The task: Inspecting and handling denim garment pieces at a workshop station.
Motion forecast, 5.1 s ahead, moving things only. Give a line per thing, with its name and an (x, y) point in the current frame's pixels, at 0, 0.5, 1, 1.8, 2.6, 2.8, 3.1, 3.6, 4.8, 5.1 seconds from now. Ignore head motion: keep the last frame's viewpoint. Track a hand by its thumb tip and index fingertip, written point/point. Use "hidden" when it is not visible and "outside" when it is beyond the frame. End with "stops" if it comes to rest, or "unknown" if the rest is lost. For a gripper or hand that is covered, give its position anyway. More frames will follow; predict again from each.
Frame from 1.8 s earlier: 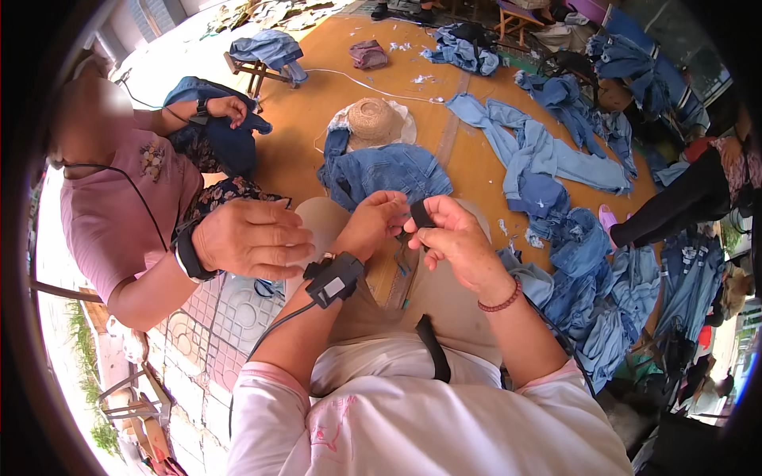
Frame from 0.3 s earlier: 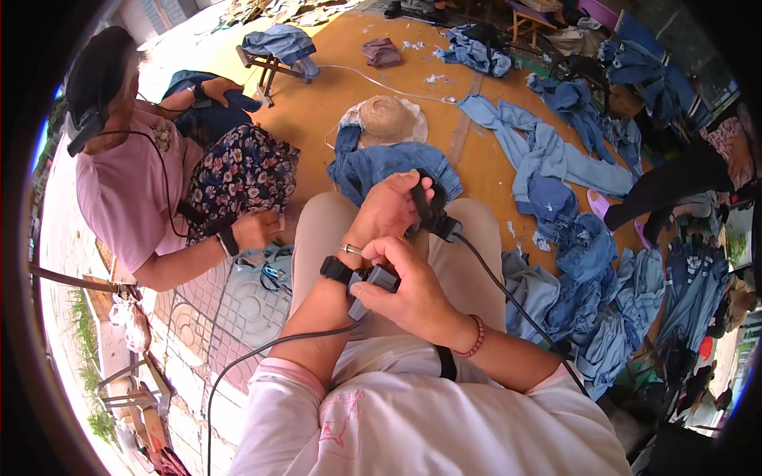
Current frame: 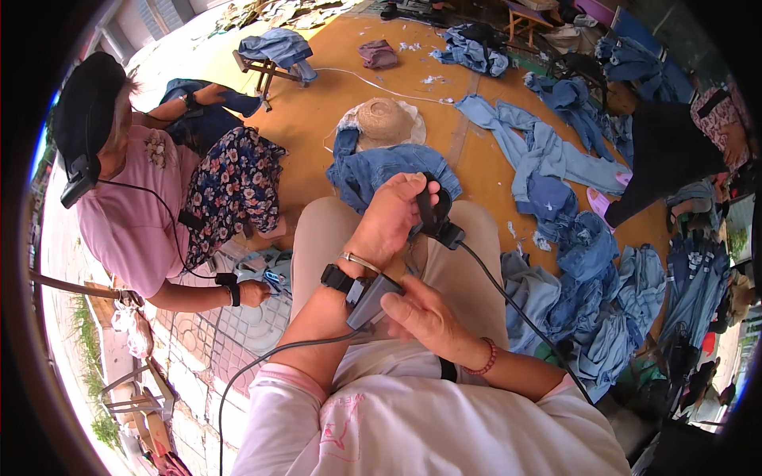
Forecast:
black wired device with strap: (439, 221) (460, 226) (536, 286) (533, 227) (498, 219) (476, 230) (474, 241) (467, 248) (457, 226) (460, 213)
left hand: (421, 175)/(424, 181) (440, 187)/(436, 184) (519, 230)/(516, 230) (529, 197)/(521, 196) (496, 194)/(490, 193) (472, 202)/(465, 203) (466, 208)/(460, 209) (463, 232)/(461, 225) (464, 193)/(456, 194) (448, 173)/(444, 179)
right hand: (384, 297)/(388, 295) (497, 322)/(498, 296) unknown

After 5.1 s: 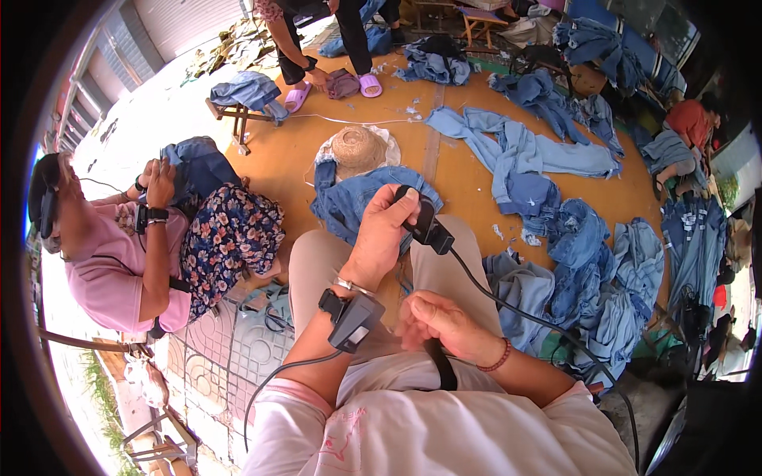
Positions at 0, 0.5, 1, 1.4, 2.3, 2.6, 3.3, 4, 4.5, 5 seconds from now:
black wired device with strap: (430, 228) (426, 234) (440, 233) (448, 229) (495, 261) (504, 271) (503, 293) (482, 295) (468, 311) hidden
left hand: (412, 193)/(409, 199) (427, 224)/(425, 217) (444, 247)/(446, 231) (447, 258)/(452, 254) (497, 302)/(499, 282) (482, 325)/(486, 309) (464, 296)/(479, 299) (497, 295)/(491, 276) (463, 333)/(483, 303) (434, 307)/(453, 274)
right hand: (405, 314)/(403, 320) (438, 258)/(439, 236) (434, 241)/(425, 219) (441, 226)/(434, 193) (409, 235)/(408, 214) (409, 212)/(414, 198) (337, 303)/(345, 306) (379, 304)/(382, 298) (350, 263)/(352, 269) (390, 237)/(393, 236)

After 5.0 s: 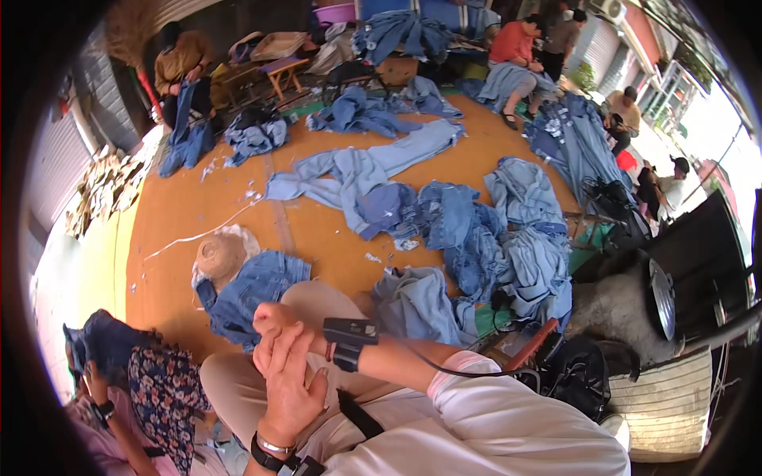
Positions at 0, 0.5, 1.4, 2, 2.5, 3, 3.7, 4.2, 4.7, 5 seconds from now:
straw hat with white cloth brim: (223, 256) (223, 256) (223, 256) (223, 256) (223, 256) (223, 256) (223, 256) (223, 256) (205, 283) (196, 276)
left hand: (316, 376)/(308, 344) (352, 363)/(347, 351) (317, 328)/(316, 318) (341, 335)/(339, 326) (245, 381)/(238, 363) (203, 321)/(207, 312) (223, 317)/(225, 310) (202, 292)/(210, 291) (202, 299)/(209, 297) (196, 297)/(203, 296)
right hand: (258, 336)/(261, 332) (282, 363)/(284, 356) (274, 385)/(262, 380) (290, 380)/(273, 376) (289, 316)/(287, 316) (342, 275)/(345, 276) (281, 258)/(283, 260) (252, 262)/(259, 263) (254, 276)/(259, 277) (242, 261)/(249, 262)

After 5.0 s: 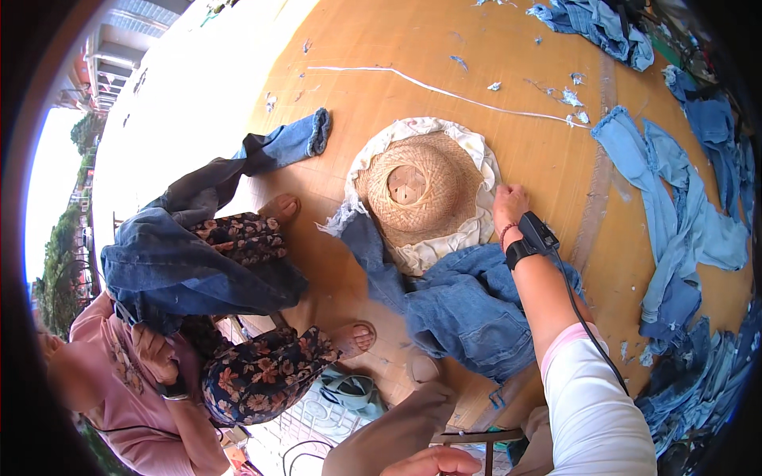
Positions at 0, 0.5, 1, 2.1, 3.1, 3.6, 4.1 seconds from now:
left hand: outside/(473, 474) outside outside (515, 427)/(515, 411) (539, 441)/(538, 430) (559, 443)/(556, 436) (535, 472)/(535, 462)
right hand: (500, 183)/(506, 189) (490, 176)/(493, 162) (750, 190)/(719, 122) unknown

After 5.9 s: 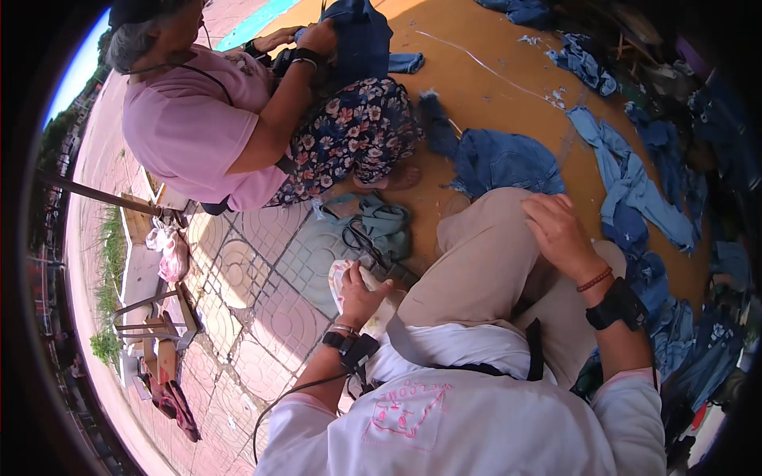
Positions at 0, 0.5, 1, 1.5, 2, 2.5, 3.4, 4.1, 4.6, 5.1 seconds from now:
straw hat with white cloth brim: (361, 295) (404, 279) stops
light blue inside-out jeans with navy waistband: (590, 321) (590, 321) (590, 321) (590, 321) (574, 313) (681, 298) (558, 218) (557, 232) (560, 246) (566, 251)
left hand: (386, 283)/(356, 262) (389, 202)/(377, 180) (585, 222)/(593, 192) (563, 258)/(579, 235) (552, 255)/(568, 231) (574, 247)/(590, 226) (470, 142)/(490, 141) (510, 217)/(514, 201) (413, 209)/(400, 196) (475, 175)/(476, 179)
right hand: (532, 223)/(524, 210) (595, 309)/(599, 299) (530, 389)/(537, 385) (571, 346)/(588, 350) (563, 314)/(565, 321) (681, 301)/(690, 300) (624, 313)/(627, 295) (570, 192)/(555, 181) (611, 204)/(598, 203) (586, 234)/(570, 228)

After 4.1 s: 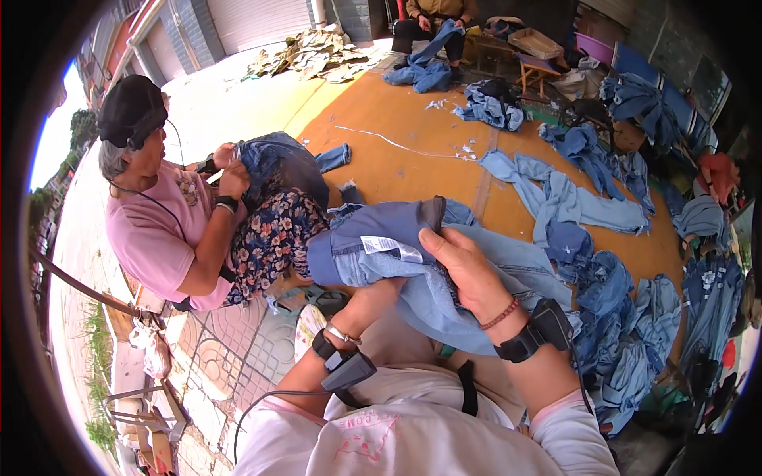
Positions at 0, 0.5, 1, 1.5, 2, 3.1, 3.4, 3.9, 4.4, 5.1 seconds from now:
light blue inside-out jeans with navy waistband: (441, 274) (430, 284) (454, 287) (474, 292) (478, 295) (475, 291) (477, 292) (477, 292) (479, 290) (470, 289)
left hand: (402, 275)/(406, 260) (319, 286)/(314, 279) (353, 249)/(354, 251) (404, 295)/(386, 271) (374, 278)/(371, 270) stops
right hand: (419, 237)/(414, 233) (469, 232)/(457, 236) (460, 266)/(443, 266) (400, 313)/(404, 329) (393, 286)/(391, 290) (402, 292)/(396, 289) (403, 293)/(396, 289) (404, 294)/(396, 289) (405, 294)/(397, 291) (462, 285)/(456, 282)

